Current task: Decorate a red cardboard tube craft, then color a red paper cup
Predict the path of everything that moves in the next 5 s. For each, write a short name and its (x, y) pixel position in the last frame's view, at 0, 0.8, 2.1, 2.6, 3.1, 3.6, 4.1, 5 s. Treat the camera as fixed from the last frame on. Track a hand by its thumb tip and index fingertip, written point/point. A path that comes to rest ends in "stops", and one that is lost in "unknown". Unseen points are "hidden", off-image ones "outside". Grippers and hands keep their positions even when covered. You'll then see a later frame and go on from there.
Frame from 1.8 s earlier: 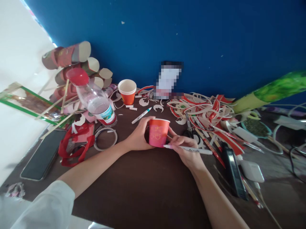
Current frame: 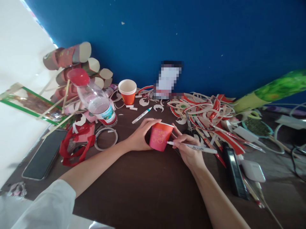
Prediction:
right hand: (174, 140)/(177, 143) (178, 135)/(179, 139) (176, 137)/(179, 141) (179, 139)/(180, 143) (177, 137)/(177, 139) (173, 139)/(174, 140) (178, 136)/(178, 139) (179, 136)/(180, 140)

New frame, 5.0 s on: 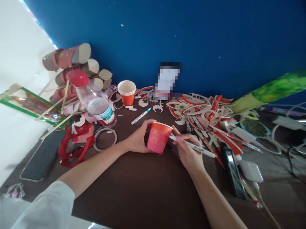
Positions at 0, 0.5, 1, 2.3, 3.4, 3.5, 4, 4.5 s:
left hand: (158, 155)/(157, 122) (158, 155)/(156, 121) (158, 156)/(157, 122) (158, 156)/(155, 121) (159, 155)/(155, 121) (159, 155)/(155, 121) (158, 155)/(156, 121) (160, 149)/(150, 117)

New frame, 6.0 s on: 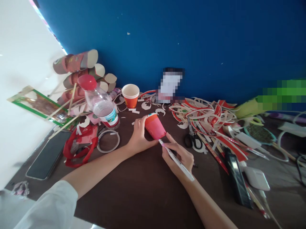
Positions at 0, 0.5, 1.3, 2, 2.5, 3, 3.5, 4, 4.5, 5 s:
red paper cup with pink coloring: (155, 127) (155, 126) (156, 126) (161, 133) stops
white acrylic marker with pink tip: (177, 161) (177, 160) (187, 159) (176, 159) (175, 159) (173, 160) (175, 160) (177, 158) (181, 160) (175, 158)
left hand: (158, 140)/(149, 115) (159, 140)/(149, 115) (158, 140)/(148, 116) (158, 145)/(157, 122) (162, 148)/(160, 124) (161, 147)/(161, 126) (161, 147)/(160, 125) (162, 147)/(160, 124) (160, 144)/(155, 117) (162, 146)/(159, 122)
right hand: (164, 147)/(163, 146) (164, 147)/(164, 146) (181, 144)/(175, 138) (166, 146)/(167, 141) (166, 145)/(166, 140) (163, 147)/(163, 141) (165, 146)/(166, 140) (167, 144)/(168, 138) (174, 145)/(174, 138) (165, 146)/(166, 140)

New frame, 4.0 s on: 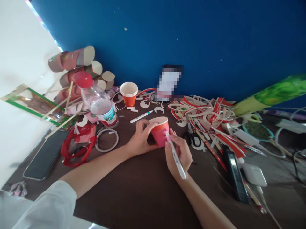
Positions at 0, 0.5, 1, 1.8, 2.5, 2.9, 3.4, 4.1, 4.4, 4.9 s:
red paper cup with pink coloring: (160, 131) (159, 130) (160, 131) (160, 130) (160, 130) (160, 131) (159, 131) (160, 129) (158, 127) (154, 124)
white acrylic marker with pink tip: (175, 156) (180, 157) (174, 156) (176, 157) (169, 158) (172, 157) (174, 155) (186, 154) (178, 150) (181, 159)
left hand: (161, 145)/(158, 122) (159, 142)/(153, 116) (161, 144)/(158, 120) (159, 142)/(156, 118) (162, 144)/(159, 122) (162, 144)/(158, 122) (161, 143)/(158, 121) (153, 139)/(154, 117) (158, 141)/(148, 114) (158, 138)/(146, 112)
right hand: (166, 142)/(167, 137) (172, 143)/(173, 136) (164, 144)/(165, 138) (165, 146)/(166, 138) (161, 145)/(160, 141) (164, 144)/(164, 139) (165, 143)/(166, 137) (185, 144)/(179, 133) (161, 143)/(173, 132) (170, 143)/(171, 138)

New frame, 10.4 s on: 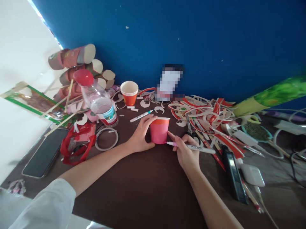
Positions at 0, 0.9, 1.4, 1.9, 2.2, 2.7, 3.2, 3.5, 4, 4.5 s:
left hand: (154, 142)/(157, 117) (155, 140)/(156, 116) (155, 140)/(156, 116) (156, 140)/(155, 115) (156, 141)/(154, 115) (157, 141)/(152, 114) (157, 141)/(151, 114) (157, 141)/(151, 114) (158, 141)/(151, 113) (162, 146)/(149, 114)
right hand: (175, 136)/(180, 146) (174, 136)/(180, 147) (174, 136)/(180, 146) (174, 136)/(180, 147) (173, 137)/(180, 147) (173, 137)/(180, 147) (173, 137)/(178, 146) (173, 137)/(178, 146) (170, 138)/(173, 146) (172, 137)/(177, 145)

